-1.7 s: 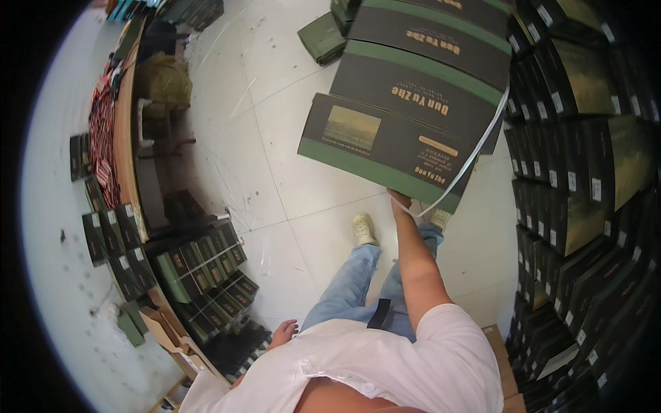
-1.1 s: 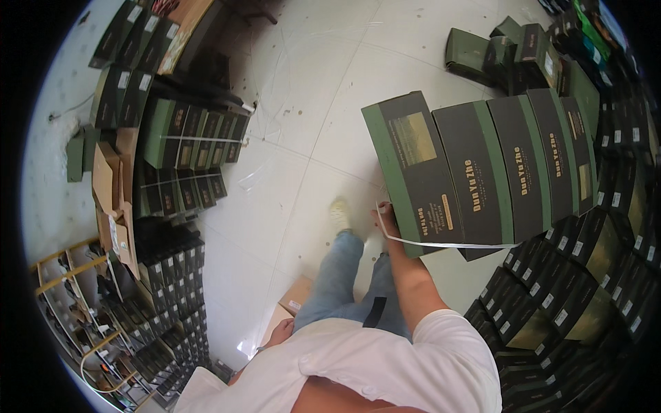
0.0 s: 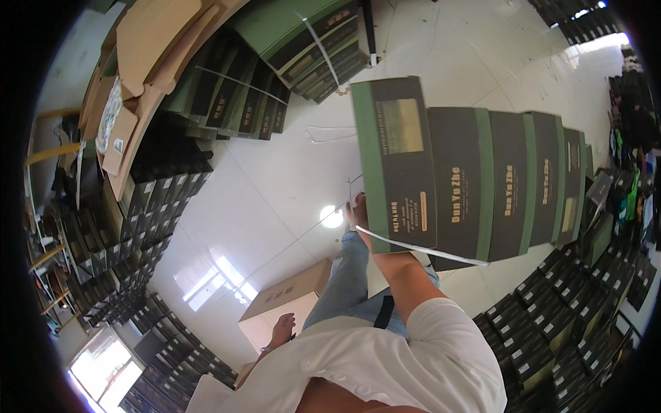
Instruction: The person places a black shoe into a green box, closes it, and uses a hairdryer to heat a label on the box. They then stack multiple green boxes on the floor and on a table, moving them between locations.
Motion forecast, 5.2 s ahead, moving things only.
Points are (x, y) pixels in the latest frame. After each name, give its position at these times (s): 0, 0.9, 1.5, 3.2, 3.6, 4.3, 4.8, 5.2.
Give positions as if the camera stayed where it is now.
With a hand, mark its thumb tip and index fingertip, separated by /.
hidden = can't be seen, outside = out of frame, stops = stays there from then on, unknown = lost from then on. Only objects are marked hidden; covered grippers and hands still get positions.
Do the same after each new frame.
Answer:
strapped bundle of green and black shoe boxes: (475, 181) (461, 67) (482, 46) (544, 6) stops
green shoe box with hinged lid: (398, 165) (382, 89) (348, 81) (255, 40) (530, 103) (609, 86) (580, 28) outside
left hand: (292, 318)/(293, 315) (285, 296)/(285, 291) (345, 210)/(341, 200) outside/(146, 20) unknown
right hand: (352, 204)/(363, 197) (382, 153)/(384, 149) (456, 139)/(445, 139) (493, 257)/(495, 256) (633, 207)/(632, 189) unknown

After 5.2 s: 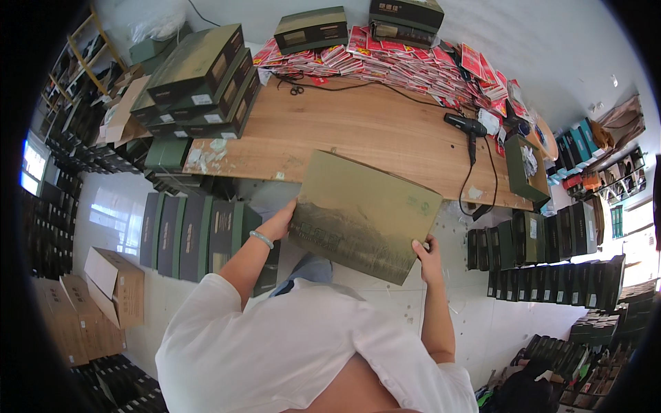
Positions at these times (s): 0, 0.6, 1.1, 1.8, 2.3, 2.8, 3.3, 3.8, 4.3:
green shoe box with hinged lid: (364, 217) (344, 171) (330, 155) (333, 151) (299, 139) (285, 114) (298, 84) stops
left hand: (299, 197)/(313, 205) (283, 144)/(294, 156) (282, 152)/(281, 148) (289, 148)/(287, 143) (264, 152)/(257, 147) (334, 136)/(326, 114) (446, 199)/(450, 179) (501, 228)/(499, 226) (514, 223)/(512, 210)
right hand: (414, 243)/(422, 235) (397, 152)/(384, 162) (388, 114)/(382, 118) (354, 112)/(366, 109) (397, 161)/(408, 155) (446, 239)/(452, 244) (487, 289)/(483, 294) (504, 285)/(494, 289) (515, 268)/(506, 275)

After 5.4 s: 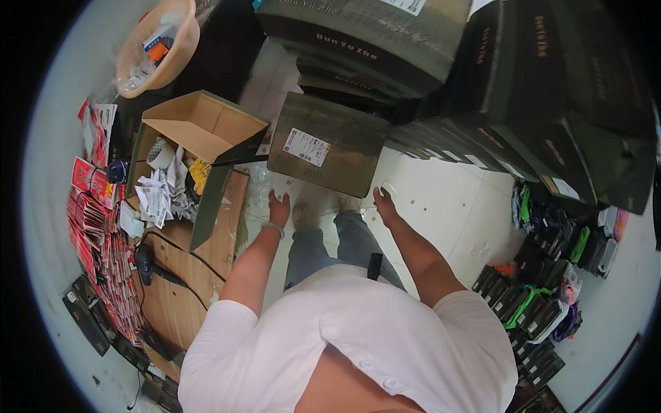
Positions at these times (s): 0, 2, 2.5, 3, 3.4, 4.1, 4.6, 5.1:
tall stack of green shoe boxes: (527, 114) (527, 114) (527, 114) (527, 114) (527, 114) (527, 114) (527, 114) (484, 65)
left hand: (287, 193)/(272, 188) (305, 311)/(303, 303) (271, 324)/(270, 324) (305, 297)/(306, 296) (351, 305)/(348, 299) (486, 232)/(490, 215) (631, 235)/(641, 216) (613, 195)/(619, 216)
right hand: (374, 187)/(381, 189) (416, 289)/(416, 286) (404, 326)/(406, 324) (411, 318)/(414, 311) (465, 294)/(463, 292) (495, 237)/(494, 234) (521, 159)/(518, 153) (568, 71)/(560, 61)

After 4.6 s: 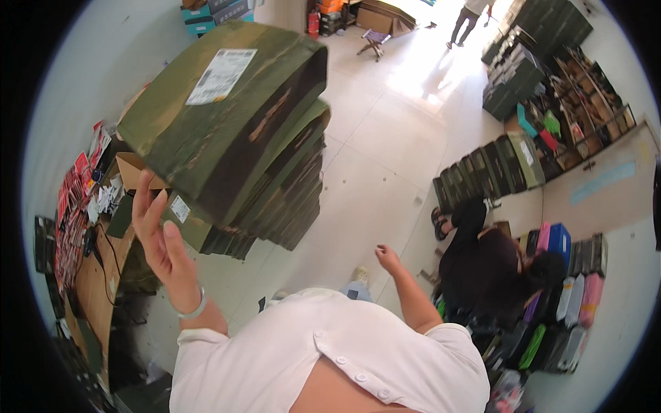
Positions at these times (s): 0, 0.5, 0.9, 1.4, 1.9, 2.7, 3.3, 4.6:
tall stack of green shoe boxes: (248, 139) (232, 153) (236, 161) (217, 189) (224, 194) (206, 194) (186, 302) (158, 263)
left hand: (166, 223)/(163, 193) (207, 204)/(160, 204) (204, 225)/(154, 225) (187, 241)/(159, 256) (181, 235)/(167, 253) (161, 301)/(155, 321) outside/(158, 402) (186, 343)/(190, 363)
right hand: (375, 250)/(378, 246) (354, 125)/(348, 119) (332, 91)/(317, 90) (263, 33)/(246, 24) (232, 48)/(220, 52) (196, 72)/(181, 90) (109, 191)/(104, 195) (98, 222)/(85, 220)

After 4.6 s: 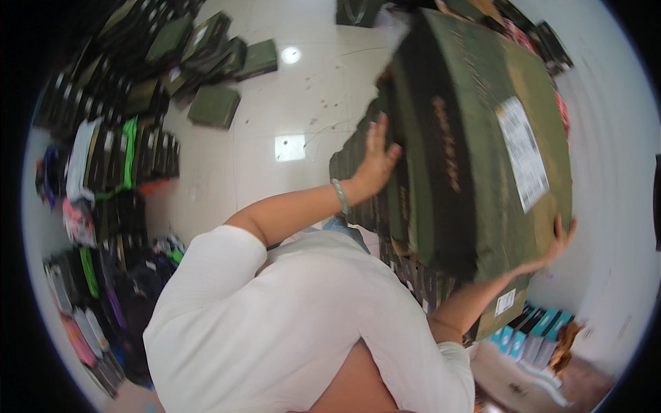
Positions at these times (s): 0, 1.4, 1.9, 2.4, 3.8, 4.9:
tall stack of green shoe boxes: (454, 160) (457, 63) (462, 71) (468, 67) (484, 73) (483, 73)
left hand: (399, 149)/(380, 116) (406, 60)/(387, 48) (421, 67)/(401, 61) (428, 67)/(407, 60) (421, 37)/(426, 46) (420, 33)/(427, 42)
right hand: (546, 228)/(560, 215) (552, 69)/(542, 67) (547, 75)/(554, 72) (558, 73)/(553, 68) (548, 87)/(561, 72) (573, 97)/(576, 86)

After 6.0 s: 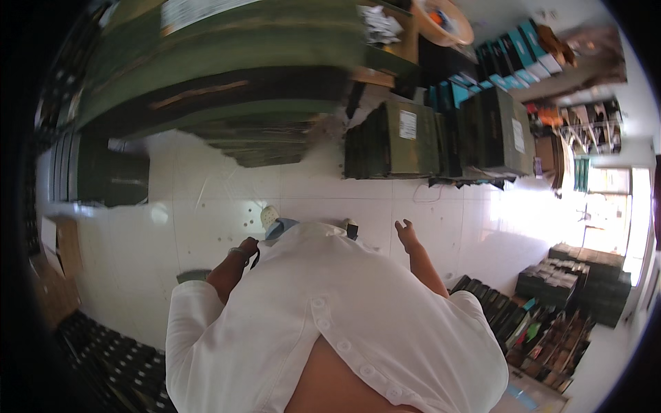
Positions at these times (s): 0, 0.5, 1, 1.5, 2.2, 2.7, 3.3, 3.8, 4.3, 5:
short stack of green shoe boxes: (398, 139) (398, 139) (400, 135) (395, 134) (397, 138) (383, 132) (390, 129) (381, 131) (363, 145) (362, 147)
left hand: (258, 245)/(256, 243) (314, 197)/(308, 196) (359, 173)/(346, 169) (362, 164)/(352, 162) (361, 158)/(350, 156) (332, 139)/(324, 136) (343, 153)/(319, 155) (362, 155)/(343, 164) (331, 175)/(318, 183) (326, 172)/(316, 180)
right hand: (394, 220)/(404, 218) (418, 219)/(419, 220) (411, 169)/(420, 169) (400, 164)/(409, 167) (400, 158)/(410, 164) (377, 159)/(384, 169) (417, 112)/(416, 117) (408, 107)/(410, 117) (392, 128)/(393, 143) (390, 127)/(389, 139)

